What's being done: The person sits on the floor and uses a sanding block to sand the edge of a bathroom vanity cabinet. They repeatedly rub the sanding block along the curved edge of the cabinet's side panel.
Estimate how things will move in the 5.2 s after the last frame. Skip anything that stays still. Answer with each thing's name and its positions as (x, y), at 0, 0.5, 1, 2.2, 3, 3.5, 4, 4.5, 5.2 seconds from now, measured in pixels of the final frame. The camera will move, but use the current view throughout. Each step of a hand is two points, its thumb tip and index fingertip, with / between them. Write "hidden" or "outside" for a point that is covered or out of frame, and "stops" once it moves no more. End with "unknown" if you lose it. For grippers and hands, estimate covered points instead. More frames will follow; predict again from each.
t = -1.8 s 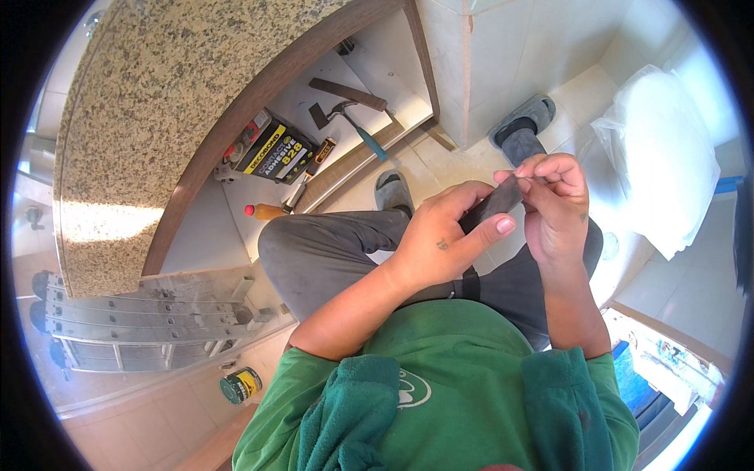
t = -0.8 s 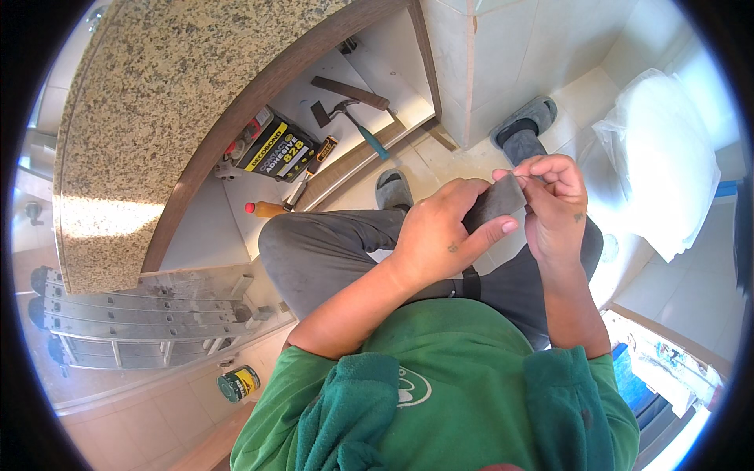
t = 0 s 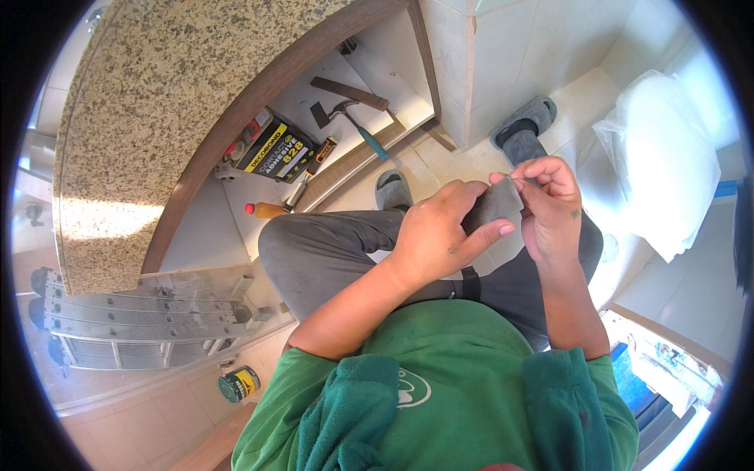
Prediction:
flat dark metal blade: (495, 205) (493, 205) (492, 207) (476, 213) (476, 216) (478, 213) (482, 214) (491, 219) (488, 218)
left hand: (508, 233)/(482, 189) (507, 234)/(483, 192) (505, 235)/(478, 191) (489, 238)/(476, 201) (465, 214)/(495, 225) (463, 214)/(492, 223) (468, 215)/(495, 224) (483, 226)/(500, 221) (498, 243)/(490, 208)
right hand: (520, 181)/(529, 171) (519, 184)/(531, 175) (518, 186)/(527, 175) (553, 179)/(551, 159) (568, 156)/(559, 178) (569, 152)/(565, 176) (571, 163)/(559, 168) (533, 196)/(544, 141) (525, 192)/(547, 148)

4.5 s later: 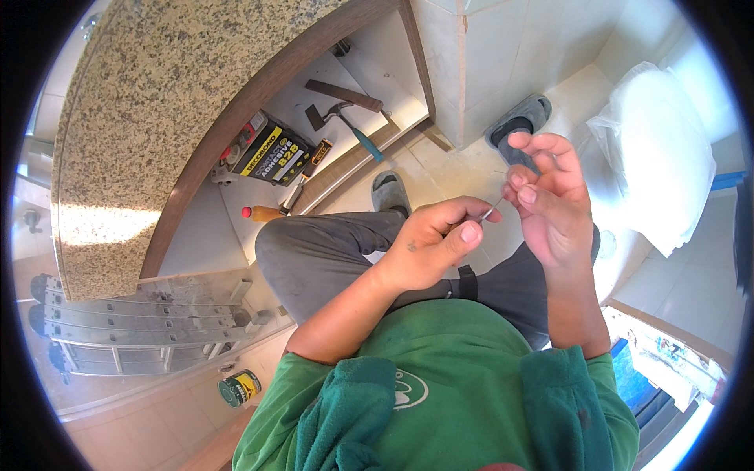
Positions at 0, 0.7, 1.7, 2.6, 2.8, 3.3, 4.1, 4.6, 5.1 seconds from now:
left hand: (476, 224)/(494, 219) (492, 241)/(484, 207) (492, 227)/(485, 215) (495, 222)/(490, 218) (499, 226)/(487, 219) (501, 230)/(479, 214) (500, 238)/(473, 203) (498, 239)/(470, 200) (496, 239)/(468, 200)
right hand: (527, 193)/(537, 138) (518, 190)/(539, 144) (513, 191)/(537, 152) (513, 192)/(534, 159) (513, 192)/(534, 162) (512, 193)/(529, 162) (511, 193)/(524, 160) stops

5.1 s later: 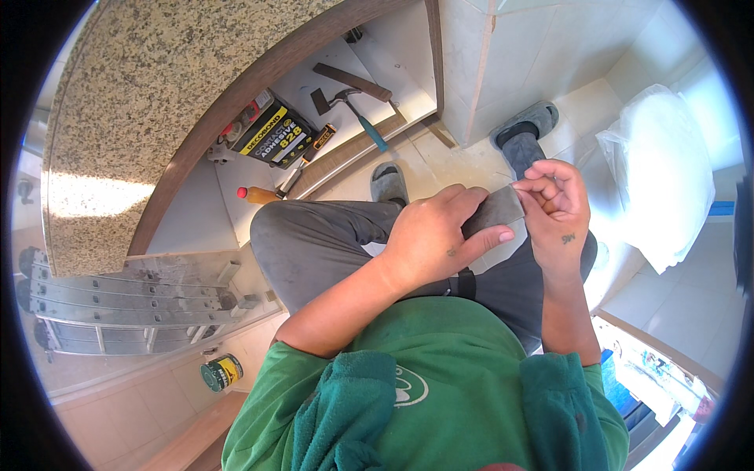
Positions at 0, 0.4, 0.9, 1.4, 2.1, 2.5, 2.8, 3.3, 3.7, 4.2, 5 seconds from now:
flat dark metal blade: (495, 211) (495, 211) (493, 212) (486, 215) (474, 211) (474, 214) (475, 217) (498, 221) (505, 217) stops
left hand: (505, 240)/(479, 198) (504, 241)/(479, 196) (499, 244)/(478, 195) (493, 248)/(477, 195) (480, 240)/(463, 193) (483, 244)/(463, 198) (479, 246)/(466, 200) (508, 240)/(505, 217) (516, 237)/(512, 214) (521, 246)/(510, 212) (518, 241)/(508, 210)
right hand: (522, 193)/(536, 164) (520, 193)/(534, 164) (518, 195)/(532, 165) (515, 192)/(514, 187) (581, 151)/(568, 179) (582, 153)/(573, 182) (582, 155)/(572, 180) (542, 189)/(571, 124) (549, 188)/(586, 121) (546, 187)/(589, 127) (538, 188)/(583, 129)

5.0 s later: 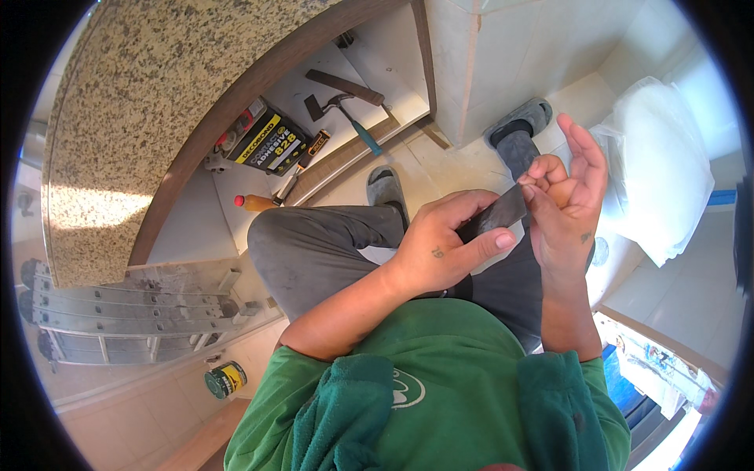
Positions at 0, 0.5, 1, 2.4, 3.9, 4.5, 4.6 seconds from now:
flat dark metal blade: (496, 214) (496, 211) (496, 210) (487, 219) (474, 226) (474, 236) (474, 236)
left hand: (509, 240)/(500, 210) (508, 230)/(498, 215) (509, 228)/(495, 215) (494, 250)/(478, 203) (479, 256)/(469, 204) (477, 265)/(468, 215) (477, 264)/(469, 215)
right hand: (529, 186)/(572, 125) (525, 190)/(571, 136) (525, 190)/(566, 137) (521, 199)/(541, 140) (570, 157)/(557, 143) (567, 168)/(555, 148) (567, 168)/(556, 148)

